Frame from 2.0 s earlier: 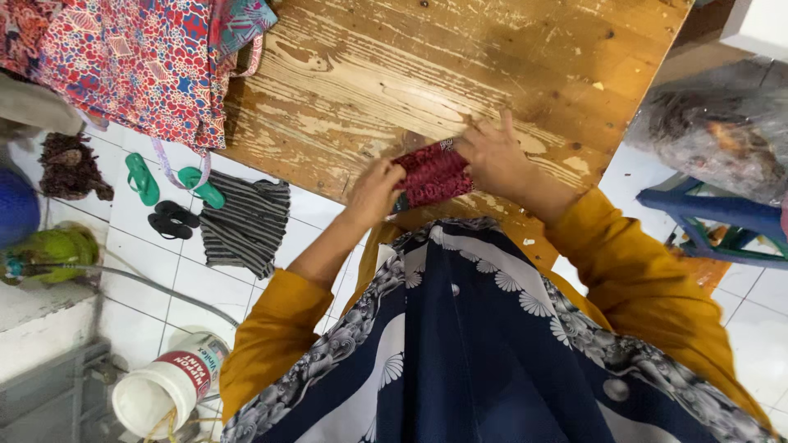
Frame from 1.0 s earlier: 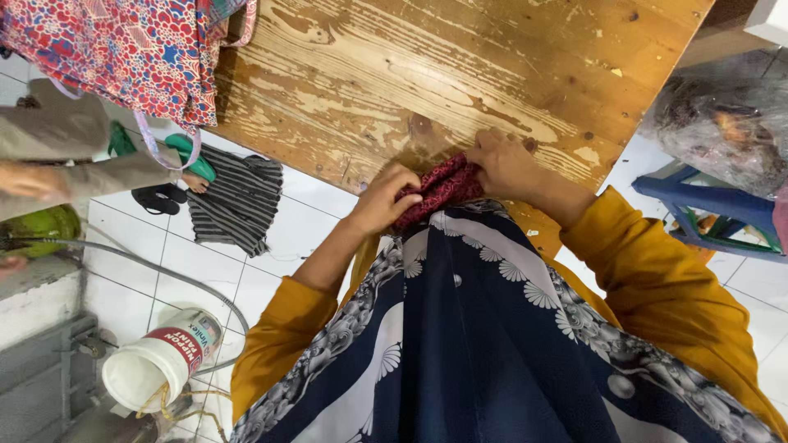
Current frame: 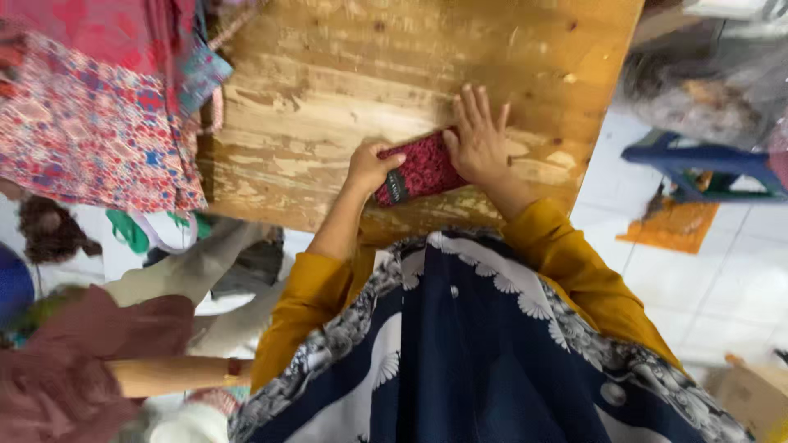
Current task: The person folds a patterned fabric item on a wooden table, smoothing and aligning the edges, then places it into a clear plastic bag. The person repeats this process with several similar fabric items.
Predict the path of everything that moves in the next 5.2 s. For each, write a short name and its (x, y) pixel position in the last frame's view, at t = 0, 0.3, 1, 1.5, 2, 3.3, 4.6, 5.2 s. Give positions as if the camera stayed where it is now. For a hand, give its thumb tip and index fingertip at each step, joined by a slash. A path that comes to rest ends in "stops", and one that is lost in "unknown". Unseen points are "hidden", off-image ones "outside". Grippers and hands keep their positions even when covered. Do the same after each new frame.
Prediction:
dark red patterned folded bag: (421, 169) (430, 126) (448, 122) (532, 62) outside outside hidden hidden
pink patchwork tote bag: (68, 86) (68, 86) (68, 86) (68, 86) (68, 86) (68, 86) (148, 71) (109, 46)
left hand: (404, 156)/(397, 152) (412, 162)/(401, 124) (434, 155)/(422, 117) (457, 71)/(459, 54) outside (455, 113)/(453, 94) (244, 199)/(252, 201) (229, 189)/(234, 194)
right hand: (447, 127)/(457, 90) (454, 128)/(461, 92) (466, 126)/(469, 91) (502, 123)/(494, 122) (555, 12)/(538, 10) outside (313, 66)/(315, 55) (271, 165)/(269, 156)

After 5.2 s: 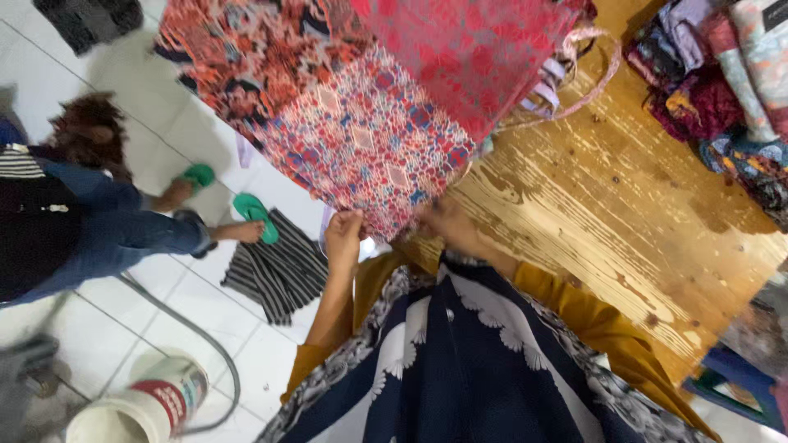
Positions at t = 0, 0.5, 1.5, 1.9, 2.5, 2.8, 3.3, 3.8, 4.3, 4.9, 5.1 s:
pink patchwork tote bag: (376, 74) (381, 82) (638, 262) (574, 193) (608, 233) (589, 227) (604, 211) (571, 214) (608, 222) (606, 237) (568, 232)
left hand: (359, 214)/(358, 219) (289, 187)/(328, 170) (561, 329)/(583, 325) (427, 204)/(420, 196) (486, 241)/(465, 206) (483, 257)/(477, 224) (528, 93)/(517, 45) (527, 82)/(529, 46) (528, 97)/(517, 86) (474, 141)/(467, 140) (456, 250)/(460, 226)
right hand: (421, 216)/(420, 206) (478, 205)/(467, 200) (470, 168)/(485, 131) (689, 115)/(686, 92) (703, 237)/(715, 233) (625, 253)/(621, 244) (691, 214)/(699, 206) (680, 204)/(687, 197) (719, 224)/(724, 218) (697, 283)/(703, 278) (620, 317)/(631, 317)

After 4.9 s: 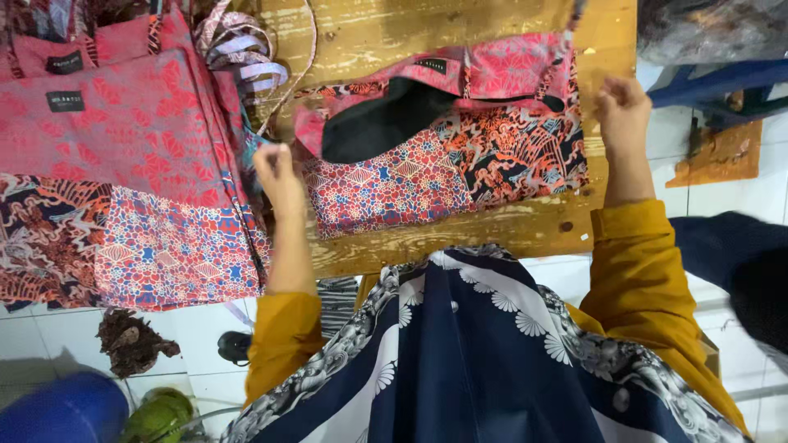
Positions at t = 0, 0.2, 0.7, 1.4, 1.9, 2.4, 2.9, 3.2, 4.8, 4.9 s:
pink patchwork tote bag: (441, 141) (427, 152) (437, 187) (441, 141) (462, 102) (449, 106) (480, 156) (501, 223) stops
left hand: (286, 150)/(283, 153) (362, 233)/(350, 212) (310, 103)/(296, 73) outside (276, 1)/outside outside (413, 135)/(418, 95) (559, 154)/(565, 100) unknown
right hand: (584, 96)/(591, 85) (552, 173)/(561, 165) (557, 69)/(577, 56) unknown

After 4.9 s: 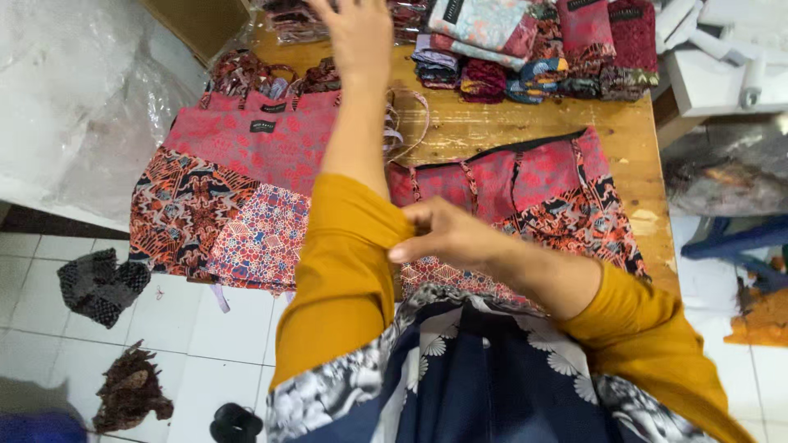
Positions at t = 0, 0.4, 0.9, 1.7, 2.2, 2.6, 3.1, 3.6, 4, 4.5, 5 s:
pink patchwork tote bag: (523, 215) (523, 215) (523, 215) (521, 147) (500, 196) (490, 216) (483, 172) (496, 170) (519, 154) (503, 146) (501, 155)
left hand: (383, 27)/outside (307, 57)/(306, 51) (403, 173)/(403, 172) (407, 280)/(419, 258) (392, 287)/(404, 275) (364, 257)/(365, 250) (370, 245)/(358, 236) (378, 249)/(374, 239) (404, 249)/(397, 245) (412, 254)/(409, 246) (402, 255)/(398, 242)
right hand: (394, 240)/(372, 221) (382, 245)/(373, 236) (508, 202)/(513, 186) (574, 280)/(565, 252) (594, 281)/(587, 256) (595, 236)/(592, 231) (547, 198)/(548, 189) (569, 195)/(569, 190) (487, 218)/(470, 199) (475, 226)/(468, 221) (487, 235)/(480, 233)

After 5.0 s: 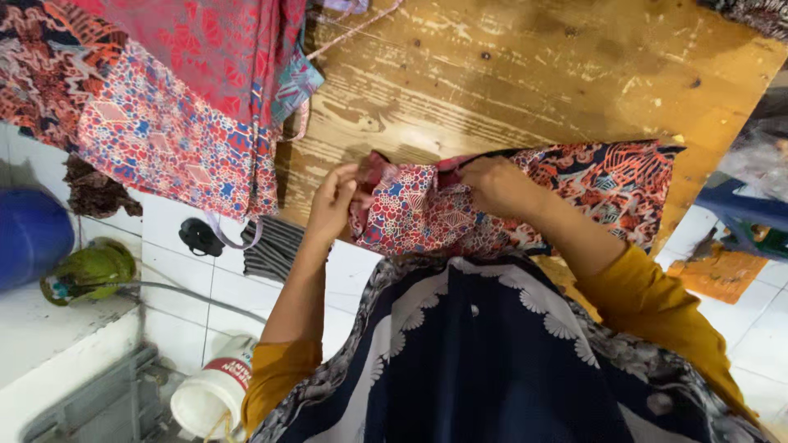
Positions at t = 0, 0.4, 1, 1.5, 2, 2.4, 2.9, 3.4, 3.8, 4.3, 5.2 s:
pink patchwork tote bag: (511, 203) (512, 210) (496, 200) (502, 190) (508, 191) (495, 191) (491, 211) (487, 197) (461, 122) (446, 114) (450, 111)
left hand: (360, 188)/(361, 167) (375, 179)/(371, 171) (379, 195)/(371, 154) (374, 180)/(363, 157) (364, 218)/(356, 203) (356, 223)/(342, 213) (363, 166)/(353, 152) (357, 159)/(350, 152) (333, 188)/(330, 175) (371, 220)/(369, 211) (383, 203)/(388, 190)
right hand: (475, 195)/(468, 188) (410, 206)/(406, 172) (393, 213)/(391, 213) (393, 208)/(388, 200) (374, 160)/(374, 154) (353, 167)/(349, 153) (503, 159)/(510, 142) (621, 152)/(624, 140) (518, 85)/(543, 36) (429, 147)/(424, 112) (475, 193)/(479, 189)

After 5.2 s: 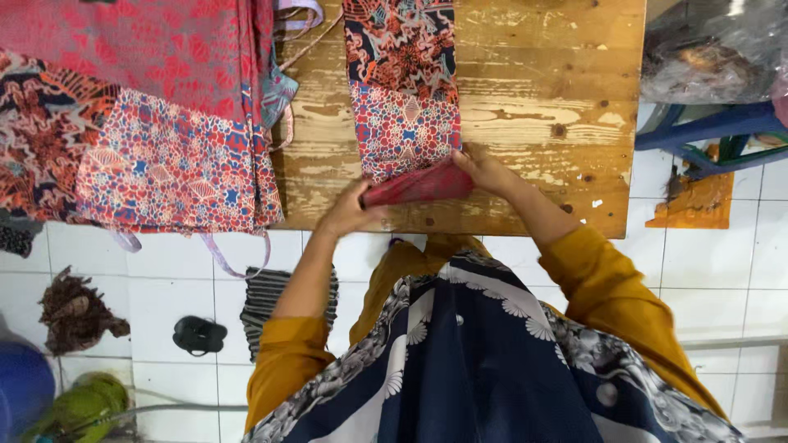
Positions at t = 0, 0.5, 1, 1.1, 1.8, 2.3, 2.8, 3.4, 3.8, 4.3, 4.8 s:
pink patchwork tote bag: (406, 98) (413, 100) (410, 106) (406, 104) (407, 98) (399, 107) (394, 106) (410, 125) (414, 145) (417, 145) (415, 179)
left hand: (376, 198)/(376, 187) (389, 178)/(379, 172) (388, 175)/(375, 179) (387, 174)/(375, 178) (391, 194)/(387, 178) (373, 175)/(366, 173) (396, 185)/(393, 167) (405, 181)/(417, 111) (404, 184)/(386, 161) (401, 170)/(400, 133) (411, 185)/(407, 173)
right hand: (453, 159)/(454, 160) (465, 155)/(467, 153) (447, 187)/(458, 149) (445, 201)/(451, 155) (463, 184)/(447, 172) (455, 141)/(464, 130) (447, 181)/(441, 153) (418, 76)/(414, 61) (433, 133)/(409, 115) (438, 114)/(418, 82) (451, 175)/(430, 160)

